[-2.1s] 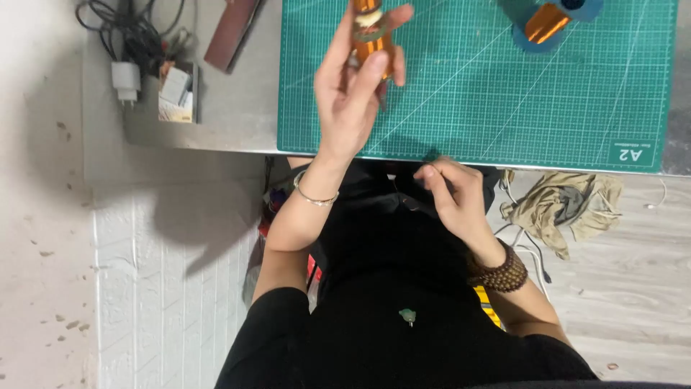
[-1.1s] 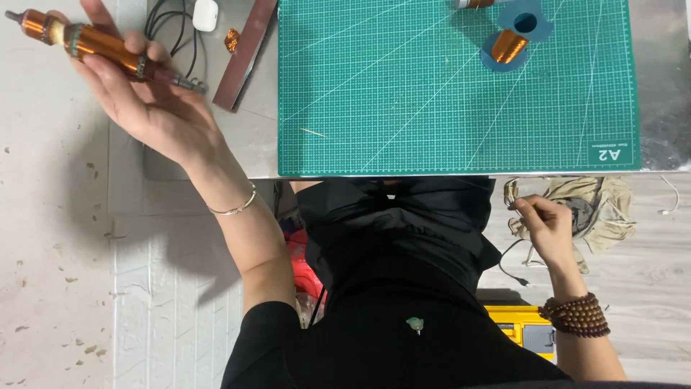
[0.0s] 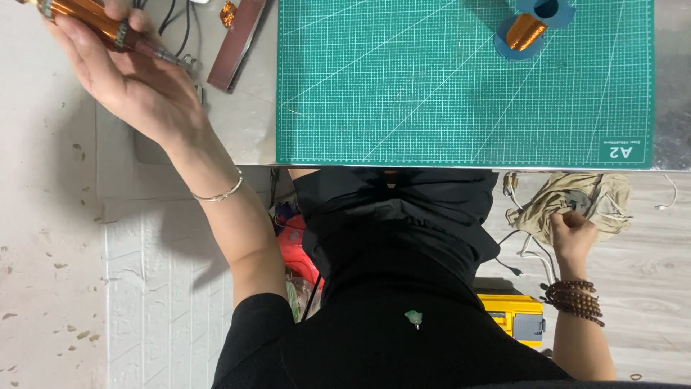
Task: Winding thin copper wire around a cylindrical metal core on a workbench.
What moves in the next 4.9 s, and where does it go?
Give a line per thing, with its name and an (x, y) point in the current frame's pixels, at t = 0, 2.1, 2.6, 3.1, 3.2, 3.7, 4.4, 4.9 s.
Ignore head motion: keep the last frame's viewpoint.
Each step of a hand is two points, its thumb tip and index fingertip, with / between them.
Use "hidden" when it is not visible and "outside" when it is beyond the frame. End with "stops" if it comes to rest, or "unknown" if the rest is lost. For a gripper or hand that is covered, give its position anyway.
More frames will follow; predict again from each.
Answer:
copper-wound cylindrical motor rotor: (89, 17) hidden (288, 12) (316, 44) stops
thin copper wire strand: (297, 112) hidden hidden (383, 185) (387, 187) (465, 177) (450, 197) (423, 194)
left hand: (69, 26)/outside outside (296, 26)/(303, 5) (304, 62)/(303, 22) (377, 103)/(382, 65) (446, 133)/(444, 122) (452, 156)/(458, 149) (426, 157)/(432, 151)

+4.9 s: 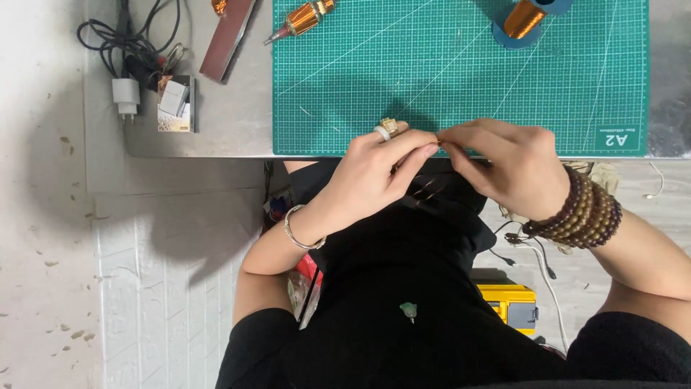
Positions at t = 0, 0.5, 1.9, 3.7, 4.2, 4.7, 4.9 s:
thin copper wire strand: (428, 189) (416, 198) (419, 200) (424, 177) (352, 211) (393, 172) (429, 172)
left hand: (432, 151)/(436, 145) (425, 153)/(434, 152) (419, 163)/(427, 157) (392, 170)/(396, 152) (252, 147)/(272, 147) (187, 182)/(204, 191) (305, 199)/(302, 207)
right hand: (446, 151)/(444, 137) (440, 148)/(445, 155) (447, 149)/(433, 138) (588, 145)/(560, 154) unknown

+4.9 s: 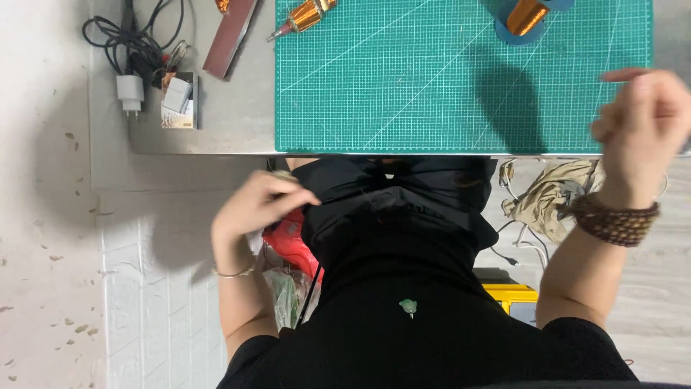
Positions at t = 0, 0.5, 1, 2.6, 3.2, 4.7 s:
copper-wound cylindrical motor rotor: (306, 15) (306, 15) hidden (356, 59) (367, 61) (385, 63)
thin copper wire strand: (432, 168) (408, 185) (389, 183) (407, 180) (397, 175) (391, 183)
left hand: (308, 194)/(305, 202) (413, 153)/(420, 135) (362, 119)/(371, 118) (348, 46)/(347, 38) (351, 60)/(378, 44) (399, 87)/(386, 43)
right hand: (649, 73)/(614, 87) (420, 146)/(412, 170) (411, 167)/(396, 177) (431, 131)/(421, 131) (412, 124)/(403, 130) (411, 145)/(411, 154)

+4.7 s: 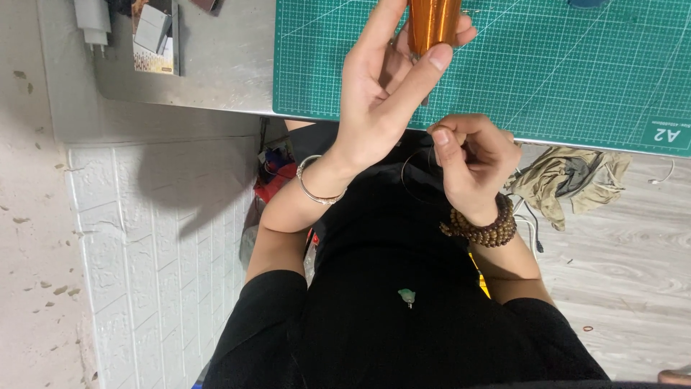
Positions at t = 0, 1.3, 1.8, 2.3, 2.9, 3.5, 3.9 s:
copper-wound cylindrical motor rotor: (434, 22) (459, 55) (445, 39) (449, 44) (428, 29) (429, 42) (429, 52)
thin copper wire strand: (408, 171) (430, 185) (405, 165) (416, 165) (441, 90) (473, 96) (468, 100)
left hand: (442, 55)/outside (456, 89)/(447, 10) (429, 58)/outside (434, 69)/outside (417, 50)/outside (464, 97)/(468, 87) (454, 98)/(464, 95)
right hand: (440, 128)/(436, 137) (478, 53)/(513, 29) (477, 96)/(451, 106) (458, 110)/(436, 116) (472, 107)/(448, 116) (480, 93)/(478, 104) (483, 102)/(468, 105)

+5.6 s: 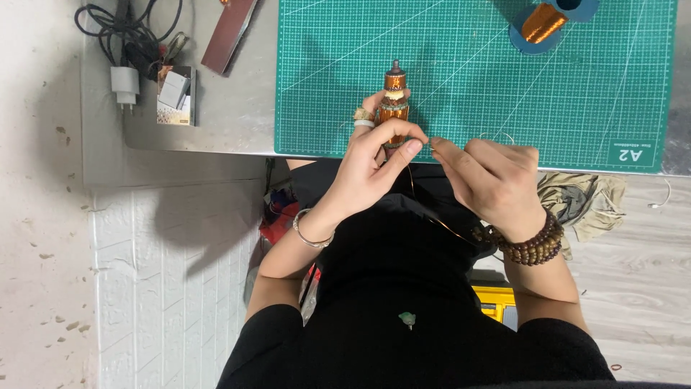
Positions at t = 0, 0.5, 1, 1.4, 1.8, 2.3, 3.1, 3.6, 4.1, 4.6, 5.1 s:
copper-wound cylindrical motor rotor: (394, 112) (387, 108) (388, 103) (386, 97) (390, 96) (393, 100) (390, 98) (399, 108) (396, 111) (398, 112) (401, 116)
thin copper wire strand: (429, 143) (434, 215) (399, 191) (382, 205) (390, 210) (388, 213) (388, 212) (394, 213) (413, 184) (412, 178) (417, 165)
left hand: (416, 145)/(425, 141) (409, 138)/(420, 126) (395, 126)/(395, 93) (408, 118)/(384, 71) (386, 110)/(381, 58) (389, 116)/(382, 65) (406, 124)/(376, 63) (414, 138)/(386, 65) (415, 138)/(389, 72) (405, 143)/(388, 75) (412, 144)/(397, 82)
right hand: (447, 145)/(435, 143) (446, 152)/(436, 150) (432, 156)/(421, 156) (435, 158)/(423, 161) (432, 161)/(421, 169) (439, 166)/(430, 172) (433, 171)/(423, 174) (434, 165)/(427, 167) (423, 158)/(419, 163) (422, 157)/(418, 162) (419, 154)/(419, 171)

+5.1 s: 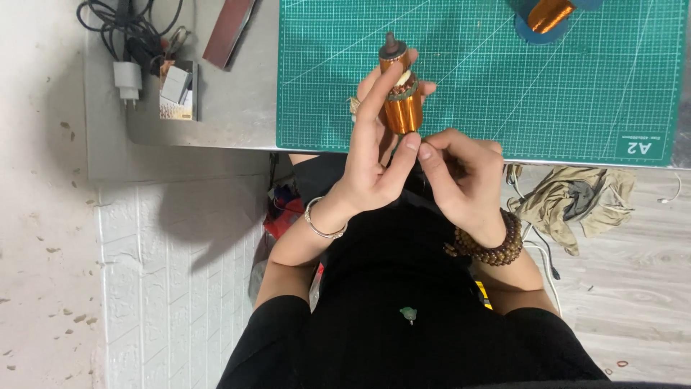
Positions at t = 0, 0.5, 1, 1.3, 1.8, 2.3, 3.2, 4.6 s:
thin copper wire strand: (420, 157) (422, 151) (418, 146) (417, 147) (409, 145) (408, 145) (408, 147) (405, 139)
left hand: (414, 135)/(399, 71) (417, 137)/(408, 82) (410, 134)/(397, 80) (408, 134)/(394, 82) (396, 134)/(385, 84) (397, 138)/(388, 86) (391, 138)/(385, 83) (391, 131)/(385, 72)
right hand: (421, 146)/(422, 164) (426, 144)/(423, 154) (425, 140)/(427, 145) (419, 140)/(422, 145) (418, 142)/(421, 149) (413, 138)/(419, 141) (416, 141)/(419, 143) (407, 136)/(415, 130)

